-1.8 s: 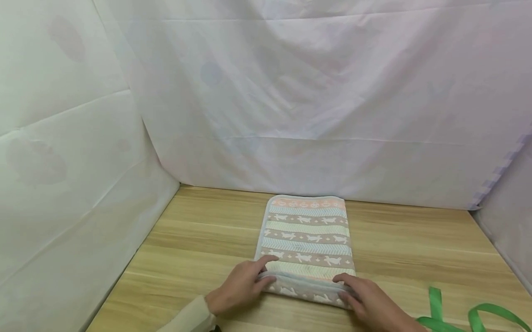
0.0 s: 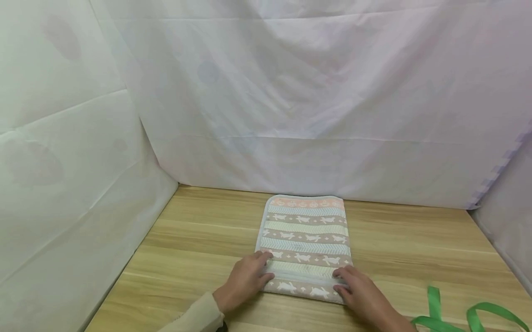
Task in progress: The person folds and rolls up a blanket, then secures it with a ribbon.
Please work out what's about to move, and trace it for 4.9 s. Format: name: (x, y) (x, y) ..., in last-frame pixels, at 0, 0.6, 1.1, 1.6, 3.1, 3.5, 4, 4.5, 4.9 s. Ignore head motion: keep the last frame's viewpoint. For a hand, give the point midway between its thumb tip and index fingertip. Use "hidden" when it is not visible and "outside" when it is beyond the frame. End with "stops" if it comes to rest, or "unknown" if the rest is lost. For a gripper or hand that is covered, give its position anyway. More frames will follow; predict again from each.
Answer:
left hand: (274, 270) (280, 281) (279, 283) (278, 277) (284, 271) (283, 264) stops
right hand: (334, 287) (333, 298) (335, 299) (335, 293) (339, 286) (338, 281) stops

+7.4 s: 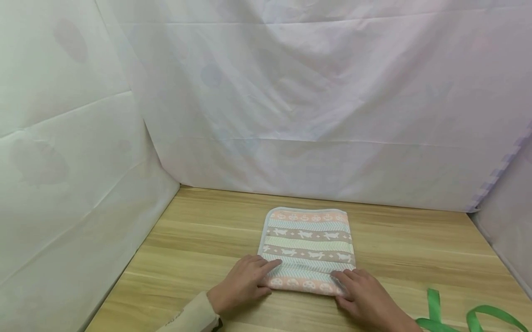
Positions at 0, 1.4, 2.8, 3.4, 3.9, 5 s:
striped patterned blanket: (307, 252) (306, 245) (306, 243) stops
left hand: (278, 279) (279, 268) (278, 253) (276, 245) stops
right hand: (335, 290) (336, 282) (336, 272) (336, 261) stops

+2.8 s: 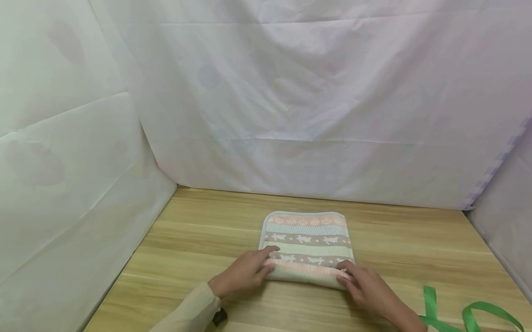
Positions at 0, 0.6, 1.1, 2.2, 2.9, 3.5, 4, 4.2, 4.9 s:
striped patterned blanket: (306, 249) (305, 247) (305, 247) (305, 246) (306, 245) (306, 244) (306, 242) (306, 240) (305, 232)
left hand: (278, 260) (275, 252) (274, 248) (278, 251) (282, 256) (279, 261) (279, 257) (279, 256) (279, 238)
right hand: (338, 279) (337, 266) (339, 263) (336, 262) (333, 271) (337, 272) (336, 268) (337, 267) (335, 253)

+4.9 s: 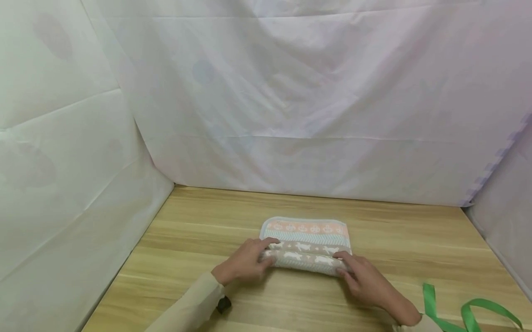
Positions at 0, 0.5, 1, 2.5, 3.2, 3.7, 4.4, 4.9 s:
left hand: (279, 252) (275, 244) (274, 239) (275, 239) (279, 241) (282, 245) (280, 249) (280, 249)
right hand: (336, 267) (337, 258) (339, 250) (337, 253) (334, 259) stops

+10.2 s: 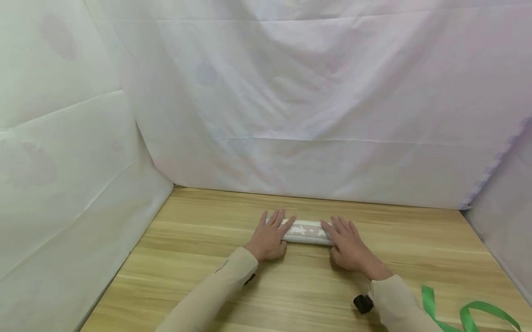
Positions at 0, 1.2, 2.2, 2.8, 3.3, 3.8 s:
green satin ribbon: (441, 326) (435, 327) (442, 306) (406, 311) (397, 302) (375, 291)
right hand: (331, 234) (427, 312) (397, 316) (386, 293) (364, 275) (340, 260)

